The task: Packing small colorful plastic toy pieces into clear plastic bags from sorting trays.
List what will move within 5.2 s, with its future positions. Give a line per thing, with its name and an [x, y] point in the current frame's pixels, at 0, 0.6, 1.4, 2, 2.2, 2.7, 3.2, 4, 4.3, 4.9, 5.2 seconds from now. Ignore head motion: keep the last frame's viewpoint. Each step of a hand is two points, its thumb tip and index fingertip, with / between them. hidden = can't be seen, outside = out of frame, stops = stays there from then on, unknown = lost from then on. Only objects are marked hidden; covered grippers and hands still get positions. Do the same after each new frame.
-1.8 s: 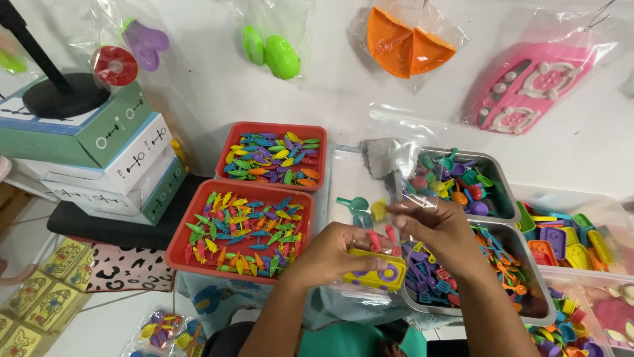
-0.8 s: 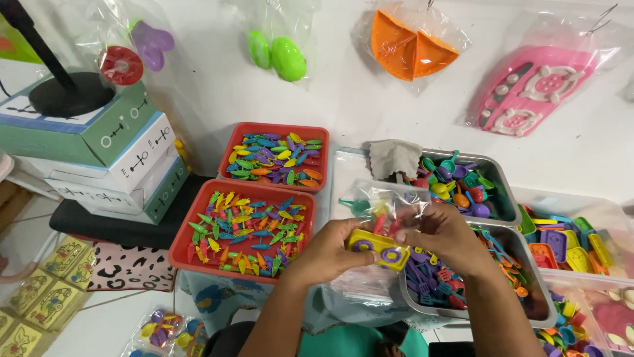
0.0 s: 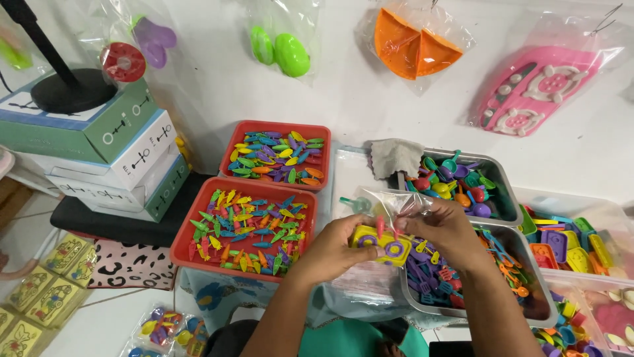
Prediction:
clear plastic bag with yellow toy stove: [386, 231] [387, 228] [387, 226] [385, 224] [384, 226] [375, 213] [362, 242] [355, 235] [350, 238] [370, 243] [373, 247]
pair of small blue toy pieces: [366, 221] [366, 221] [366, 221] [366, 221] [366, 221] [366, 221] [366, 221] [382, 201] [388, 193] [413, 203] [406, 208]
left hand: [381, 259]/[385, 232] [366, 226]/[370, 224] [386, 237]/[380, 226] [388, 235]/[380, 227] [388, 243]/[378, 234] [377, 218]/[374, 213] [344, 195]/[352, 185] [359, 200]/[364, 196] [354, 197]/[362, 189] [381, 221]/[381, 202] [385, 230]/[386, 208]
right hand: [399, 226]/[398, 217] [391, 234]/[386, 220] [401, 205]/[394, 203] [400, 207]/[393, 201] [392, 212]/[388, 203] [389, 223]/[382, 202] [371, 247]/[359, 245] [374, 234]/[383, 224] [401, 203]/[399, 201] [432, 209]/[422, 203] [423, 214]/[414, 208]

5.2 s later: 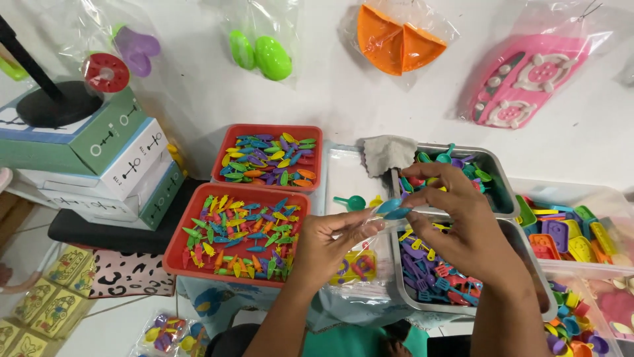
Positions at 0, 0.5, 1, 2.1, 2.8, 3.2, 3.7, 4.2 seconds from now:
clear plastic bag with yellow toy stove: [362, 250] [360, 250] [360, 251] [367, 221] [379, 217] [385, 220] [379, 225] [384, 219]
pair of small blue toy pieces: [393, 209] [374, 222] [369, 220] [361, 226] [369, 224] [373, 221] [367, 233] [375, 236]
left hand: [374, 232]/[374, 209] [382, 238]/[387, 220] [379, 233]/[384, 226] [373, 248]/[380, 241] [375, 249]/[386, 238] [378, 255]/[386, 237] [381, 255]/[386, 226] [379, 267]/[381, 246]
right hand: [411, 214]/[401, 209] [392, 224]/[382, 224] [390, 227]/[386, 210] [386, 212]/[381, 194] [379, 214]/[377, 194] [389, 202]/[385, 184] [383, 228]/[379, 220] [391, 223]/[390, 217]

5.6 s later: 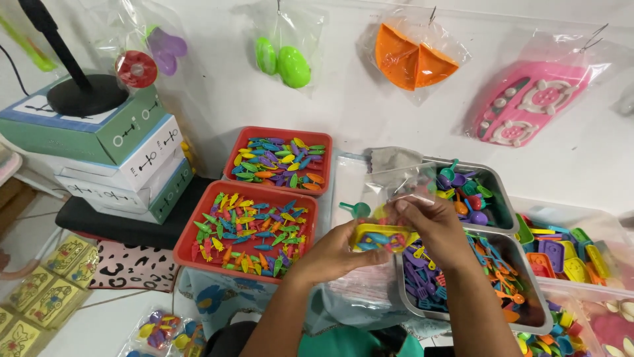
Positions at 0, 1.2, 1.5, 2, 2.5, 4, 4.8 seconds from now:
clear plastic bag with yellow toy stove: [388, 216] [355, 248] [350, 245] [365, 250] [371, 251] [369, 245] [358, 249]
pair of small blue toy pieces: [374, 241] [344, 280] [341, 279] [352, 272] [357, 276] [353, 295] [350, 299]
small yellow toy pot: [380, 213] [397, 206] [401, 205] [402, 217] [397, 200] [369, 215] [350, 229]
left hand: [384, 260]/[383, 233] [358, 205]/[356, 189] [353, 204]/[351, 189] [382, 232]/[378, 206] [382, 225]/[384, 217] [361, 212]/[364, 195] [330, 191]/[339, 181]
right hand: [397, 208]/[389, 206] [388, 214]/[385, 206] [407, 204]/[407, 197] [407, 209]/[403, 201] [407, 193]/[409, 191] [376, 239]/[404, 163] [365, 263]/[353, 253]

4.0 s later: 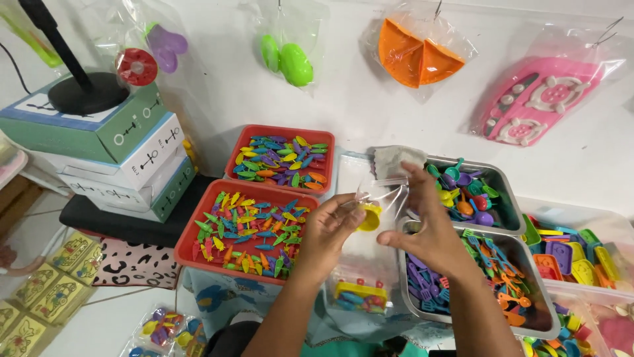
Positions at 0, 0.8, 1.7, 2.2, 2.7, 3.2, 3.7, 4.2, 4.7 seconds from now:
clear plastic bag with yellow toy stove: [369, 248] [358, 251] [389, 230] [376, 236] [365, 236] [395, 214] [391, 222] [358, 198] [366, 208]
pair of small blue toy pieces: [352, 298] [349, 303] [379, 269] [368, 267] [346, 278] [343, 261] [340, 244] [337, 228] [339, 240]
small yellow toy pot: [369, 217] [350, 231] [376, 217] [362, 227] [358, 240] [371, 232] [370, 230] [331, 209] [338, 211]
teal toy frying pan: [361, 211] [361, 211] [361, 211] [361, 211] [361, 211] [361, 211] [361, 211] [361, 211] [399, 206]
left hand: [361, 214]/[364, 197] [329, 192]/[338, 182] [372, 223]/[376, 197] [359, 217]/[370, 200] [368, 223]/[370, 212] [384, 254]/[382, 212] [382, 247]/[380, 220] [346, 211]/[343, 196] [355, 214]/[356, 195]
right hand: [376, 242]/[405, 164] [365, 266]/[353, 255] [398, 223]/[393, 212] [373, 254]/[370, 220] [361, 277]/[351, 259] [387, 247]/[378, 227] [384, 230]/[382, 211] [388, 223]/[384, 213] [360, 200]/[362, 199]

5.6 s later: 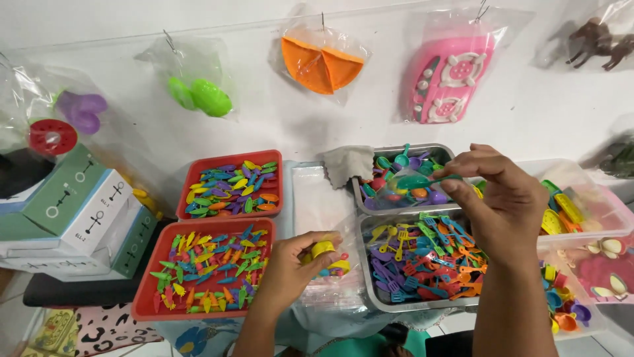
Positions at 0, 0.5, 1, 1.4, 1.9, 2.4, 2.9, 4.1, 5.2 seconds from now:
clear plastic bag with yellow toy stove: [362, 228] [348, 230] [345, 229] [346, 232] [329, 215] [325, 219] [324, 232] [356, 241] [337, 214]
pair of small blue toy pieces: [326, 272] [319, 275] [317, 275] [320, 275] [320, 260] [317, 260] [313, 258] [352, 264] [331, 242]
small yellow toy pot: [323, 251] [319, 245] [317, 243] [320, 243] [316, 244] [313, 241] [309, 243] [335, 242] [318, 215]
teal toy frying pan: [411, 183] [359, 206] [349, 205] [347, 253] [341, 238] [340, 239] [336, 241] [365, 240] [340, 206]
left hand: [339, 256]/[341, 235] [334, 252]/[337, 233] [332, 249]/[334, 227] [335, 249]/[335, 225] [310, 229]/[317, 217] [301, 225]/[311, 216] [298, 225]/[296, 219] [344, 265]/[324, 212] [315, 234]/[326, 225]
right hand: [442, 182]/[456, 176] [435, 187]/[443, 140] [381, 191]/[379, 192] [367, 202]/[363, 193] [349, 224]/[345, 219] [358, 218]/[351, 213] [353, 227]/[357, 193] [376, 209]/[390, 192] [349, 241]/[347, 229]

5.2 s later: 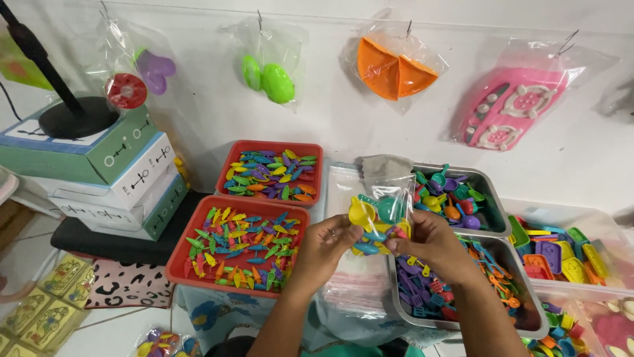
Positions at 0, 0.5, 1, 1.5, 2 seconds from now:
clear plastic bag with yellow toy stove: [381, 216] [371, 227] [355, 237] [360, 276] [358, 271]
pair of small blue toy pieces: [371, 242] [362, 251] [354, 260] [369, 299] [368, 291]
small yellow toy pot: [362, 213] [355, 224] [341, 236] [342, 286] [339, 282]
teal toy frying pan: [387, 208] [377, 217] [362, 226] [357, 268] [351, 264]
left hand: [360, 230]/[368, 225] [335, 213]/[341, 204] [322, 206]/[322, 196] [366, 246]/[364, 235] [352, 230]/[354, 224]
right hand: [387, 245]/[387, 233] [379, 253]/[376, 239] [367, 262]/[363, 249] [379, 296]/[369, 278] [376, 286]/[368, 277]

